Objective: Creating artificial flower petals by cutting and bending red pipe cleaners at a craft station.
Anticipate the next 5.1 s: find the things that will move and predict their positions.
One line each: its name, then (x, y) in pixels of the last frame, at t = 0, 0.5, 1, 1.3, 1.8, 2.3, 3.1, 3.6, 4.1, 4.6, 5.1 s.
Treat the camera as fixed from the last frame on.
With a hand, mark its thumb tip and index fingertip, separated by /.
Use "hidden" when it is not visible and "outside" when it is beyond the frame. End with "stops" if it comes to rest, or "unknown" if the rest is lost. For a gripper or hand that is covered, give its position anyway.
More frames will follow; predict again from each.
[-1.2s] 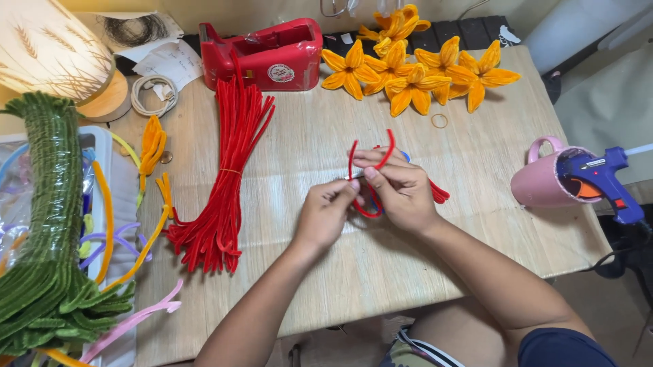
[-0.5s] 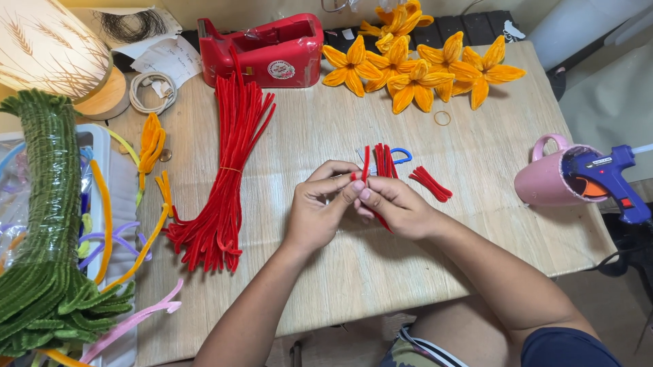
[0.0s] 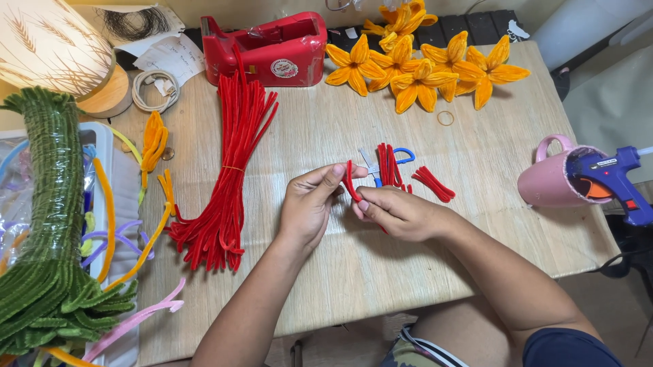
red pipe cleaner: (356, 196) (362, 196) (359, 193) (355, 184) (356, 182) (360, 181) (351, 184) (354, 185) (353, 190) (319, 175) (336, 205)
left hand: (345, 164)/(356, 161) (355, 173)/(369, 174) (344, 165)/(354, 159) (353, 168)/(359, 160) (349, 170)/(352, 164) (324, 154)/(332, 149) (344, 160)/(355, 161) (349, 166)/(360, 165) (348, 171)/(363, 175) (285, 141)/(298, 138) (326, 153)/(338, 154)
right hand: (361, 202)/(365, 220) (363, 201)/(373, 223) (358, 193)/(349, 208) (352, 190)/(350, 184) (362, 182)/(350, 190) (367, 180)/(359, 196) (357, 185)/(351, 199) (361, 188)/(365, 209) (361, 190)/(361, 213) (351, 198)/(360, 220) (357, 203)/(342, 216)

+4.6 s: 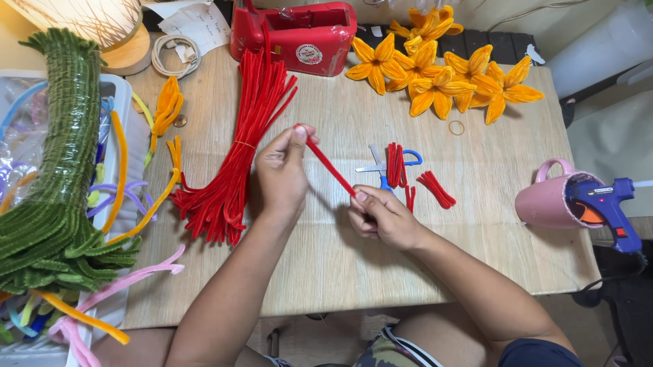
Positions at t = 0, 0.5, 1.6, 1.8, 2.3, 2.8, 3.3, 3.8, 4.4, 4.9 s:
red pipe cleaner: (330, 166) (341, 198) (330, 165) (329, 165) (329, 168) (333, 174) (336, 176) (338, 178) (343, 195) (362, 189)
left hand: (301, 127)/(314, 127) (339, 146)/(351, 148) (303, 125)/(313, 124) (302, 124)/(312, 124) (309, 127)/(318, 129) (319, 130)/(327, 133) (324, 133)/(332, 135) (323, 134)/(331, 137) (355, 154)/(364, 158) (365, 177)/(361, 182)
right hand: (357, 193)/(362, 216) (362, 199)/(345, 210) (355, 195)/(365, 216) (350, 196)/(364, 223) (353, 205)/(344, 191) (354, 213)/(345, 211) (361, 209)/(357, 203) (352, 217)/(353, 218) (366, 193)/(364, 193) (371, 183)/(370, 182)

